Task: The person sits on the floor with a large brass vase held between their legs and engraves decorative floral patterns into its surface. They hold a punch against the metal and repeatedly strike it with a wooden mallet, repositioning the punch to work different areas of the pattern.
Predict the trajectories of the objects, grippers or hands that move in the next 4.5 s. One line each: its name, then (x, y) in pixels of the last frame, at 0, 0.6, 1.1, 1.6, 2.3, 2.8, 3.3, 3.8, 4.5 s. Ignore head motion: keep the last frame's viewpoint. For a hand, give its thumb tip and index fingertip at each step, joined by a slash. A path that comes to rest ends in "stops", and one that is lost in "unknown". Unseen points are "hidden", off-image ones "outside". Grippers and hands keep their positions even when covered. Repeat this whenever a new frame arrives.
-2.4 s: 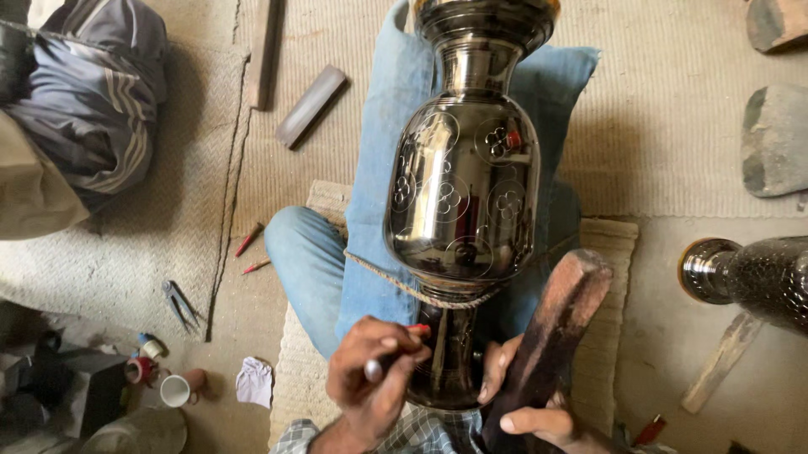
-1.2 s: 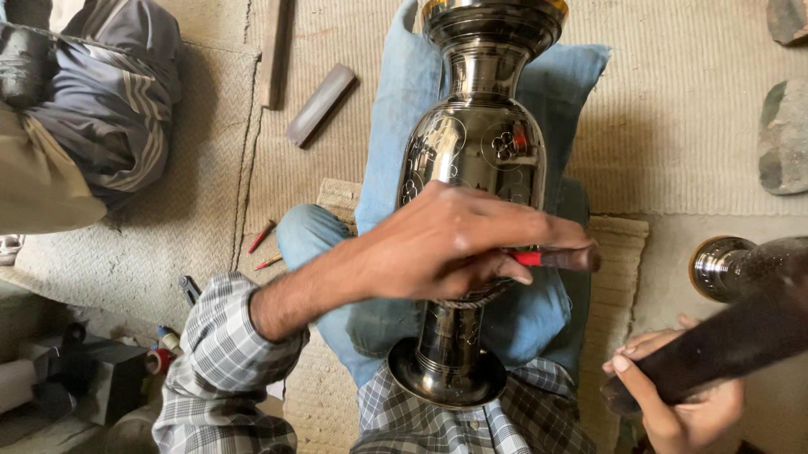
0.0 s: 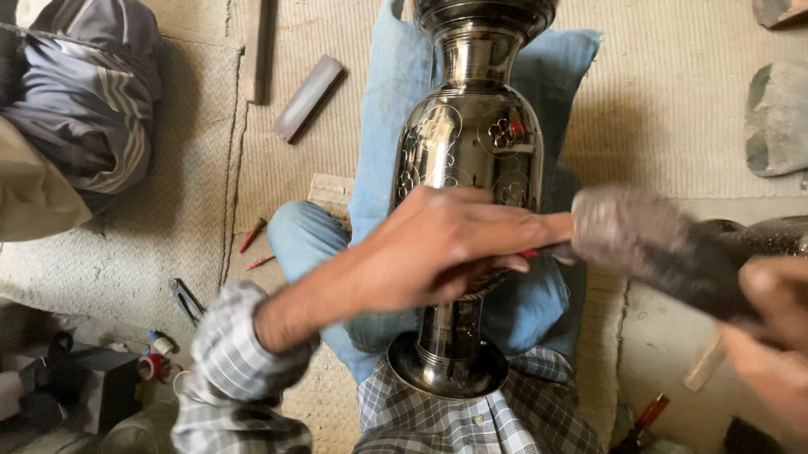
red-banded metal punch: (537, 252) (434, 253) (516, 236) (556, 267) (518, 262) (419, 269) (422, 255) (425, 240) (483, 240)
dark wooden mallet stick: (688, 262) (628, 230) (695, 222) (769, 337) (676, 241) (600, 214) (584, 270) (594, 123) (639, 177)
left hand: (518, 250)/(567, 227) (467, 248)/(452, 216) (499, 244)/(531, 208) (499, 261)/(602, 247) (503, 258)/(545, 231) (448, 271)/(428, 246) (448, 291)/(395, 246) (461, 255)/(420, 230) (485, 255)/(483, 225)
right hand: (716, 318)/(716, 315) (705, 267)/(708, 255) (708, 300)/(713, 283) (707, 328)/(724, 334) (701, 291)/(703, 273) (676, 247)/(678, 231) (615, 280)/(627, 268) (675, 201)/(696, 199) (712, 225)/(702, 224)

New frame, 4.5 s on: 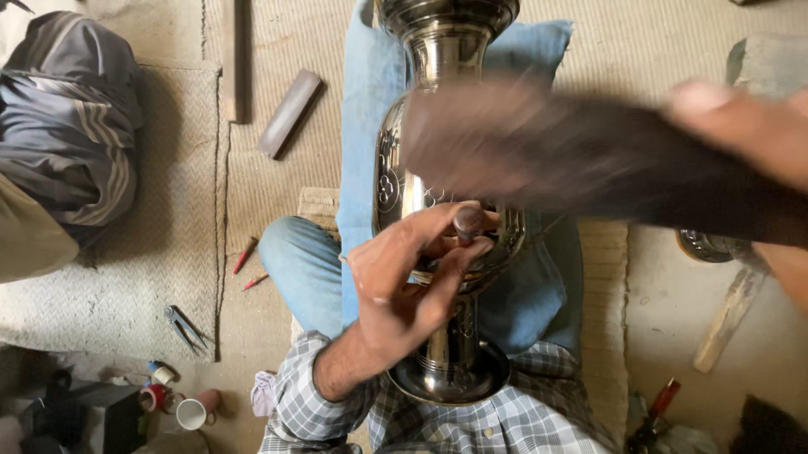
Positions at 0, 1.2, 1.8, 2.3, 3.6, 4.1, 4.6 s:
red-banded metal punch: (466, 231) (569, 337) (451, 239) (370, 256) (554, 254) (564, 285) (566, 291)
dark wooden mallet stick: (619, 158) (750, 383) (639, 359) (624, 367) (737, 356) (741, 361) (760, 356)
left hand: (470, 245)/(464, 215) (514, 326)/(616, 340) (449, 260)/(464, 217) (386, 274)/(368, 223) (517, 268)/(592, 225) (538, 313)/(633, 276) (535, 307)/(632, 288)
right hand: (693, 197)/(685, 197) (644, 332)/(686, 338) (604, 348)/(618, 337) (674, 387)/(670, 336) (701, 345)/(707, 327) (659, 370)/(678, 366) (710, 343)/(704, 331)

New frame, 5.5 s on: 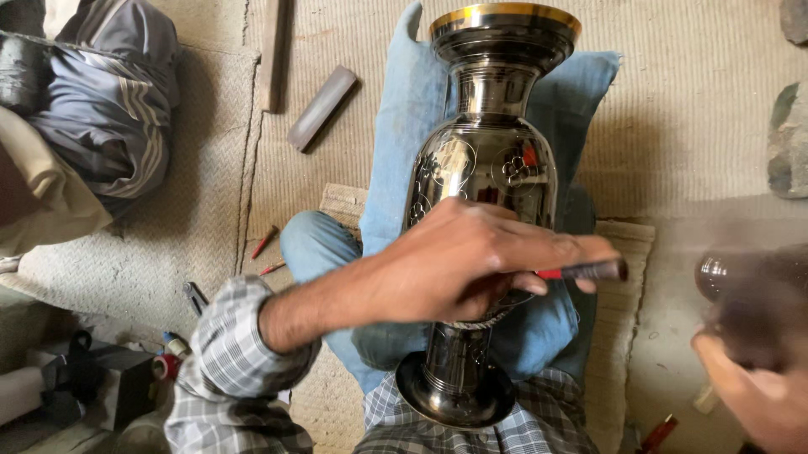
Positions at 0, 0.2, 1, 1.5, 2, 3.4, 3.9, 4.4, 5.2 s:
red-banded metal punch: (564, 272) (535, 251) (433, 257) (425, 248) (452, 242) (572, 279) (577, 304) (511, 249) (509, 263)
dark wooden mallet stick: (755, 315) (708, 247) (604, 205) (608, 207) (601, 198) (703, 293) (777, 374) (764, 285) (656, 204)
left hand: (517, 272)/(599, 247) (496, 264)/(553, 209) (470, 276)/(427, 241) (470, 270)/(417, 242) (481, 266)/(440, 228) (533, 289)/(604, 257) (507, 299)/(594, 291) (510, 269)/(521, 216) (504, 281)/(502, 243)
right hand: (691, 341)/(715, 335) (708, 320)/(728, 312) (672, 237)/(690, 221) (674, 228)/(696, 216) (674, 226)/(699, 215) (702, 337)/(729, 343) (706, 354)/(736, 352) (688, 321)/(715, 308) (711, 274)/(723, 263)

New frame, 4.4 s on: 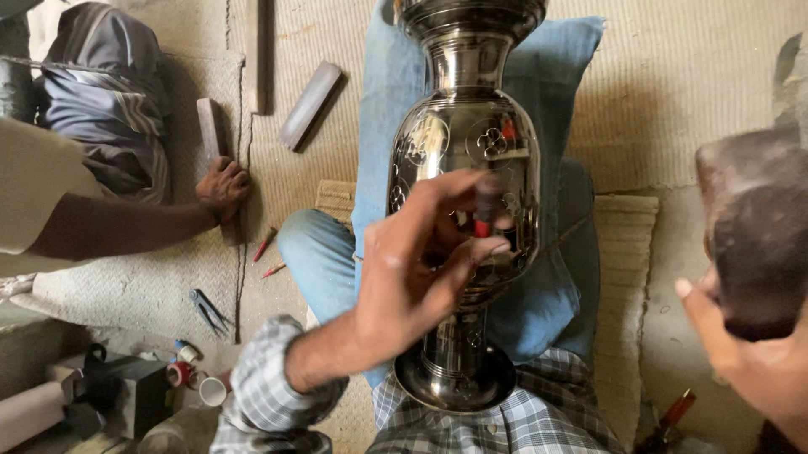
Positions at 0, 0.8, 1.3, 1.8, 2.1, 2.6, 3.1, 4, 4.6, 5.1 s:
red-banded metal punch: (484, 217) (486, 233) (517, 247) (559, 270) (571, 293) (565, 322) (576, 301) (531, 239) (520, 285) (534, 322)
dark wooden mallet stick: (757, 240) (646, 170) (683, 219) (785, 267) (688, 312) (729, 408) (722, 396) (713, 397) (718, 419) (725, 384)
left hand: (486, 239)/(489, 181) (483, 252)/(476, 212) (506, 258)/(533, 210) (519, 270)/(596, 252) (522, 287)/(624, 284) (531, 325)/(614, 339) (546, 316)/(628, 319) (518, 261)/(567, 216) (505, 296)/(549, 284) (507, 313)/(586, 342)
right hand: (684, 283)/(710, 268) (706, 235)/(718, 223) (727, 286)/(736, 274) (716, 325)/(736, 322) (676, 330)/(702, 317) (633, 346)/(686, 349) (658, 344)/(769, 352) (593, 346)/(660, 349) (671, 388)/(703, 378) (632, 350)/(703, 346)

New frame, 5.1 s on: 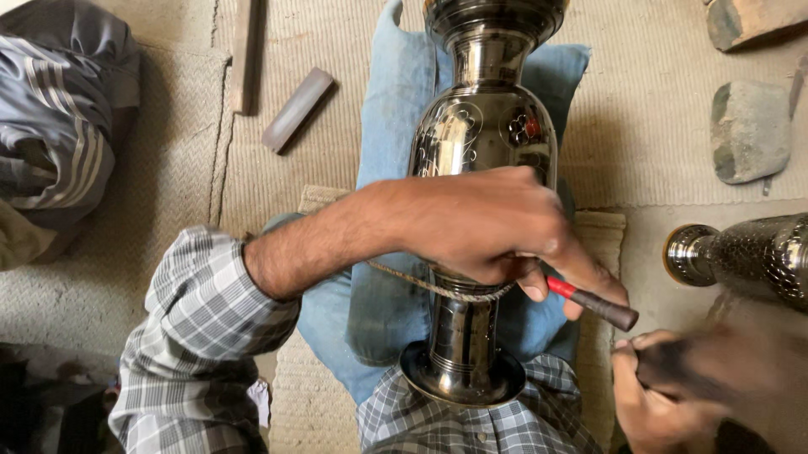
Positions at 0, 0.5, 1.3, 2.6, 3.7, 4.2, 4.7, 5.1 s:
red-banded metal punch: (576, 294) (594, 265) (585, 252) (508, 202) hidden (344, 260) (377, 294) (390, 314)
dark wooden mallet stick: (720, 372) (720, 356) (694, 305) (627, 175) (584, 191) (629, 258) (547, 347) (577, 335)
left hand: (543, 290)/(634, 307) (556, 280)/(644, 277) (547, 261)/(649, 250) (504, 221)/(512, 164) (475, 240)/(449, 219) (367, 261)/(317, 246) (394, 295)/(358, 277) (405, 314)/(366, 294)
right hand: (629, 346)/(697, 337) (629, 333)/(717, 336) (676, 318)/(698, 325) (688, 206)/(666, 153) (722, 208)/(594, 148) (583, 348)/(594, 311) (516, 415)/(518, 334) (536, 389)/(536, 308)

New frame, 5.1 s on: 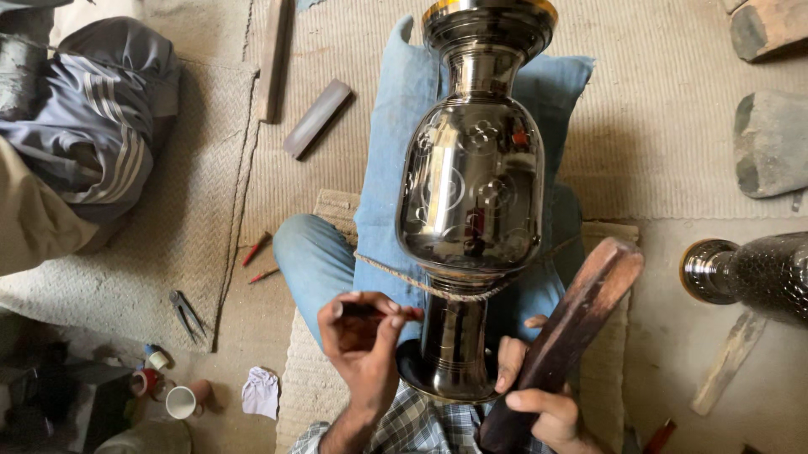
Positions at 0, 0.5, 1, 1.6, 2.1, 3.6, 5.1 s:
red-banded metal punch: (379, 311) (381, 298) (378, 276) (536, 222) (551, 249) (434, 219) (534, 244)
dark wooden mallet stick: (562, 343) (560, 353) (685, 362) (713, 294) (744, 386) (594, 172) (733, 227)
left hand: (393, 313)/(357, 292) (395, 302)/(365, 278) (398, 287)/(380, 253) (527, 237)/(574, 193) (517, 254)/(598, 227) (463, 238)/(425, 204) (513, 259)/(558, 221)
right hand: (519, 393)/(525, 315) (508, 415)/(521, 330) (588, 358)/(615, 336) (611, 339)/(625, 339) (714, 375)/(728, 359) (683, 220)/(615, 176) (712, 311)/(715, 285)

